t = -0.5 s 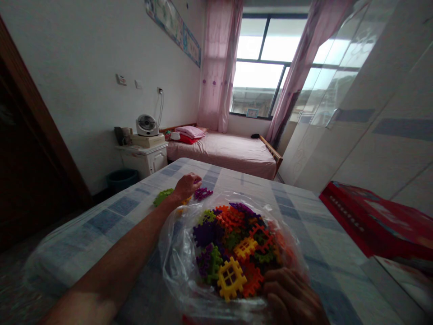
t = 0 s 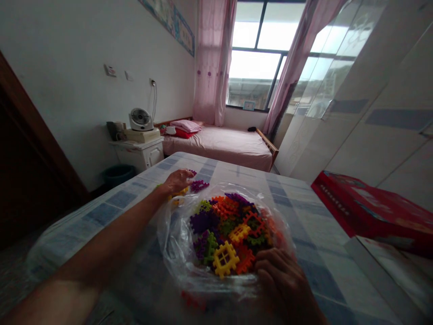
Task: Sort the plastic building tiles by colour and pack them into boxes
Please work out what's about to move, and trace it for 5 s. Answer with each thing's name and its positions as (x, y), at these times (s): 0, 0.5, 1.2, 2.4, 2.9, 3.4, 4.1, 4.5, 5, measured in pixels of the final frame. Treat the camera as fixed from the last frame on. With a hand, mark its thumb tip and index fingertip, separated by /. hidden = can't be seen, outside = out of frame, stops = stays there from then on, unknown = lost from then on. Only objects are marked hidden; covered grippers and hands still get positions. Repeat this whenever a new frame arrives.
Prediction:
clear plastic bag of building tiles: (227, 237) (230, 237) (230, 236) (230, 239) (228, 240) (231, 244) stops
magenta square frame tile: (191, 172) (191, 172) (191, 172) (191, 172) hidden hidden (193, 169) (229, 205) (227, 253)
magenta lattice tiles: (200, 185) (200, 185) (200, 185) (200, 185) (200, 185) hidden hidden (229, 205) (223, 235)
left hand: (194, 181)/(196, 179) (202, 247)/(211, 242) (200, 226)/(205, 225) (214, 262)/(238, 258) (198, 181)/(199, 179) unknown
right hand: (263, 269)/(256, 278) (262, 267)/(256, 275) (263, 267)/(257, 277) (269, 273)/(267, 283) (288, 233)/(279, 228) (298, 226)/(289, 229) (293, 227)/(286, 232) (292, 228)/(285, 234) (292, 228)/(285, 236)

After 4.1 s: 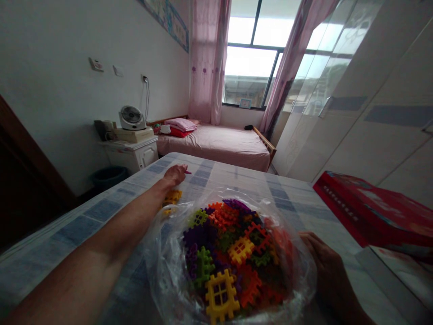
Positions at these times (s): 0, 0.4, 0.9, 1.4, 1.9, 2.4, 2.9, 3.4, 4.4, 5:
magenta square frame tile: (187, 172) (227, 216) (226, 277) (226, 277) (226, 277) (226, 277) (226, 277) hidden hidden hidden
magenta lattice tiles: hidden (227, 217) (221, 256) stops
dark purple square tile: hidden hidden hidden (201, 232) (192, 207) (192, 199) (191, 191) stops
left hand: (187, 173)/(189, 171) (222, 220)/(237, 205) (194, 240)/(204, 234) (199, 240)/(205, 238) (197, 203)/(201, 198) (202, 199)/(206, 198) (196, 240)/(214, 231) (196, 238)/(206, 233) (197, 231)/(200, 225) (204, 231)/(209, 232)
right hand: (301, 239)/(292, 244) (300, 240)/(291, 246) (299, 240)/(291, 248) (299, 241)/(292, 251) (298, 243)/(291, 250) (298, 243)/(292, 252) (296, 246)/(290, 254) (296, 248)/(293, 256) stops

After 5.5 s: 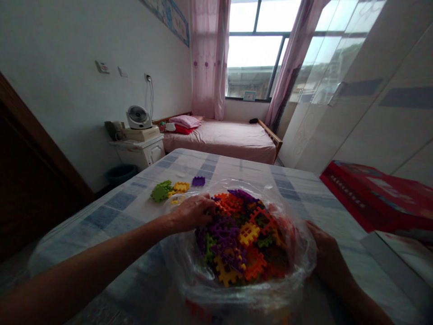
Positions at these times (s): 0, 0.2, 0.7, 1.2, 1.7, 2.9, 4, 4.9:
dark purple solid tile: hidden (211, 217) (204, 195) (200, 174) stops
dark purple triangular tile: hidden hidden (190, 204) (186, 190) (183, 178) stops
left hand: (209, 218)/(213, 217) (208, 215)/(209, 217) (198, 190)/(200, 190) (203, 165)/(198, 164) (221, 236)/(232, 228) (220, 273)/(232, 255) (210, 205)/(211, 207) (237, 196)/(230, 194)

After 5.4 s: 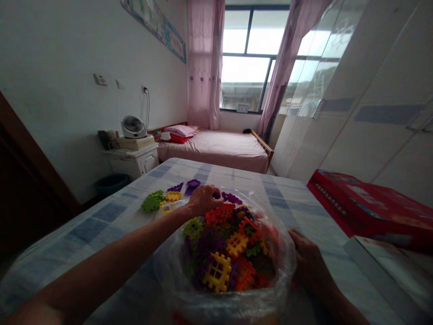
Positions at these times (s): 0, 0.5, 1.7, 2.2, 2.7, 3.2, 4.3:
clear plastic bag of building tiles: (227, 251) (227, 251) (228, 252) (232, 253) (238, 251) (228, 250) (237, 247)
dark purple window tile: (216, 199) (209, 198) (179, 188) stops
left hand: (222, 199)/(220, 200) (215, 190)/(211, 197) (190, 168)/(186, 174) (224, 251)/(229, 248) (231, 248)/(233, 252) (223, 240)/(223, 247) (231, 259)/(237, 251)
right hand: (284, 244)/(281, 249) (285, 244)/(285, 251) (286, 243)/(284, 251) (285, 243)/(284, 250) (284, 243)/(283, 248) (287, 238)/(283, 245) (370, 240)/(356, 225)

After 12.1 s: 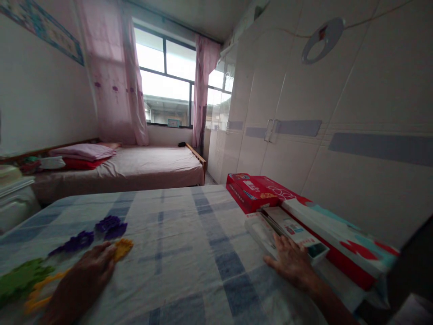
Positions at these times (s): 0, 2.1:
white cardboard box lid: (269, 235) (240, 225)
white cardboard box base: (259, 242) (213, 243)
left hand: (108, 260)/(115, 249) (197, 243)/(197, 232)
right hand: (269, 256)/(275, 237) (235, 244)/(232, 232)

